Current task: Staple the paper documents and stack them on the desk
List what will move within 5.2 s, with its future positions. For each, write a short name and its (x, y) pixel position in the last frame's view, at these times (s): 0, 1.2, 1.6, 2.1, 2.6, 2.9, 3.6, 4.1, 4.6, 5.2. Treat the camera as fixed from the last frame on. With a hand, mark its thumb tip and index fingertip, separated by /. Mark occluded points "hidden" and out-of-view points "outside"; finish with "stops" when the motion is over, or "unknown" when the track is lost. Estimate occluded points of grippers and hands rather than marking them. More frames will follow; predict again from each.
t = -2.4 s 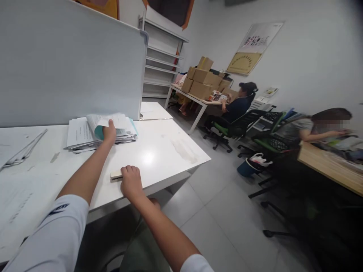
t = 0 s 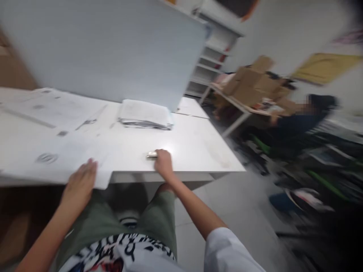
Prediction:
cream stapler: (153, 156) (152, 155) (149, 154) (151, 154) (150, 153) (151, 154) (153, 153) (153, 153) (153, 152) (151, 148)
white sheet with emblem and QR code: (60, 157) (102, 164) (101, 168) (116, 164) (116, 164) (116, 164) hidden hidden hidden hidden
certificate sheet with round seal: (57, 108) (57, 108) (57, 108) (64, 107) (65, 110) (87, 138) (118, 164) (123, 163) (112, 150) (147, 100)
left hand: (87, 186)/(97, 162) (126, 184)/(139, 171) (128, 186)/(141, 173) (88, 130)/(87, 119) (81, 134)/(81, 135) (101, 153)/(110, 152) (137, 165)/(138, 154) (137, 183)/(147, 169) (99, 152)/(101, 142) (163, 114)/(167, 108)
right hand: (158, 161)/(154, 155) (159, 161)/(152, 152) (158, 161)/(150, 153) (157, 161)/(150, 154) (157, 159)/(151, 152) (157, 160)/(152, 152) (158, 159)/(152, 151) (158, 157)/(152, 153) (156, 157)/(152, 148) (154, 155)/(152, 148)

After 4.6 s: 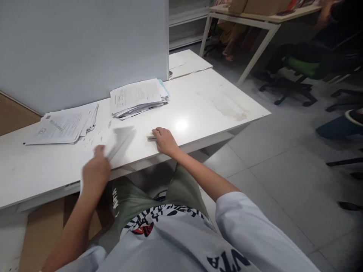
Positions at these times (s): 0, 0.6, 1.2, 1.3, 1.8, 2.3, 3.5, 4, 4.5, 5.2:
certificate sheet with round seal: (111, 151) (121, 86) (132, 94) (132, 98) (128, 98) stops
text sheet with diagonal watermark: (58, 127) (58, 127) (58, 127) (58, 127) (44, 137) (48, 144) (110, 184) (106, 180) (93, 181) hidden
sheet with faint printed table: hidden hidden hidden hidden hidden hidden (54, 138) (47, 137) (52, 140) (114, 174)
left hand: (102, 157)/(101, 147) (147, 92)/(150, 83) (154, 102)/(150, 93) (142, 104)/(140, 94) (67, 148)/(69, 151) (79, 160)/(83, 159) (79, 156)/(79, 152) (71, 150)/(73, 152) (91, 143)/(94, 145) (95, 162)/(93, 163)
right hand: (158, 139)/(151, 133) (155, 139)/(151, 133) (158, 142)/(153, 137) (158, 143)/(153, 137) (158, 145)/(153, 139) (158, 144)/(153, 139) (142, 190)/(144, 182) (139, 188)/(140, 178) (137, 179)/(135, 174) (139, 168)/(139, 164)

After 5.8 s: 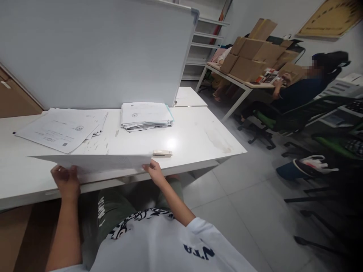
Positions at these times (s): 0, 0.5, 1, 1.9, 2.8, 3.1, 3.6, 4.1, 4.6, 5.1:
sheet with faint printed table: (99, 165) (104, 174) (118, 178) (131, 182) (139, 169) (137, 171) (134, 175) (111, 137) (147, 105) (148, 116)
left hand: (75, 165)/(64, 168) (78, 172)/(76, 176) (84, 189)/(84, 187) (94, 196)/(91, 195) (113, 186)/(113, 187) (115, 186)/(115, 188) (110, 179)/(114, 179) (78, 145)/(80, 148) (129, 104)/(127, 106) (136, 123)/(134, 116)
right hand: (142, 164)/(140, 163) (147, 170)/(143, 167) (150, 176)/(150, 175) (165, 178)/(162, 174) (157, 142)/(158, 137) (158, 146)/(158, 140) (157, 148)/(156, 148) (161, 144)/(160, 145) (161, 140)/(159, 140) (163, 144)/(161, 145)

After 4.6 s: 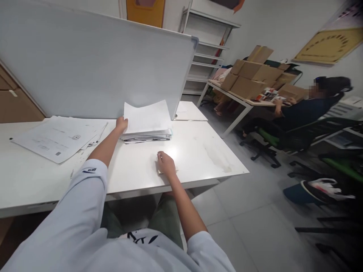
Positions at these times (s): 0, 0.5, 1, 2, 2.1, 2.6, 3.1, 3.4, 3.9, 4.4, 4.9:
cream stapler: (161, 170) (164, 174) (165, 176) (171, 173) stops
sheet with faint printed table: (147, 119) (147, 129) stops
form sheet with seal and QR code: (55, 139) (55, 139) (44, 182) (91, 197) (101, 194) (108, 192) (124, 198) hidden hidden hidden hidden
sheet with black-smudged edge: hidden hidden hidden (45, 183) (43, 191) (38, 181) (99, 186) (118, 183) (123, 182) (128, 184) (130, 182)
left hand: (130, 116)/(128, 117) (134, 135)/(134, 128) (98, 192)/(95, 183) (76, 203)/(79, 190) (66, 215)/(73, 200) outside (75, 195)/(73, 192) (80, 207)/(75, 218) (92, 205)/(99, 186) (105, 213)/(105, 188) (97, 209)/(105, 192)
right hand: (159, 155)/(157, 153) (160, 158)/(159, 160) (162, 161)/(159, 161) (123, 203)/(125, 186) (127, 195)/(129, 182) (125, 181)/(123, 173) (148, 176)/(145, 177) (155, 200)/(152, 202) (148, 194)/(149, 199) (153, 197)/(154, 197) (154, 197)/(153, 197)

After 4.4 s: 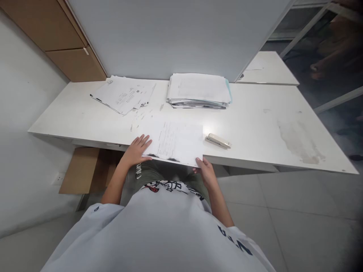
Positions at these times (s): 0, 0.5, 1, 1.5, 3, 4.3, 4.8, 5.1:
cream stapler: (218, 141) (218, 141) (220, 139) (210, 136) (205, 130) (209, 138) stops
sheet with black-smudged edge: (172, 141) (173, 141) (172, 135) (174, 134) (188, 79) (199, 83) stops
left hand: (153, 158)/(152, 141) (146, 154)/(152, 144) (188, 158)/(200, 144) (192, 156)/(203, 144) (221, 93)/(220, 79) (128, 113)/(129, 113) (131, 123)/(133, 118) (133, 116)/(124, 109)
right hand: (196, 158)/(194, 158) (197, 158)/(194, 158) (224, 146)/(220, 146) (216, 142)/(210, 134) (212, 131)/(211, 126) (215, 141)/(213, 135) stops

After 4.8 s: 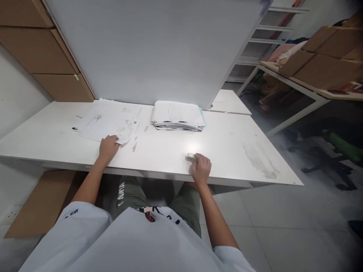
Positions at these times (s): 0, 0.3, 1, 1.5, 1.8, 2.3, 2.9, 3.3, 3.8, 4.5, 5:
cream stapler: (192, 158) (192, 156) (192, 155) (200, 155) (200, 155) (200, 155) (200, 155) (200, 156) (195, 156) (193, 151) (193, 150)
printed form with stamp and text blocks: (102, 125) (104, 118) (127, 134) (156, 159) (154, 161) (154, 160) (160, 163) (163, 162) (165, 159) (164, 86) (180, 110)
left hand: (116, 144)/(118, 140) (119, 137)/(110, 130) (127, 148)/(133, 140) (163, 189)/(166, 170) (142, 184)/(156, 175) (145, 178)/(157, 171) (155, 182)/(166, 174) (159, 181)/(170, 176) (163, 179)/(172, 172) (153, 105)/(153, 97) (181, 122)/(183, 113)
right hand: (196, 162)/(193, 156) (196, 161)/(193, 155) (196, 159)/(193, 153) (179, 177)/(178, 178) (180, 173)/(180, 173) (182, 177)/(180, 174) (194, 174)/(191, 169) (203, 165)/(201, 159) (202, 161)/(192, 157) (197, 152)/(197, 141) (194, 151)/(194, 143)

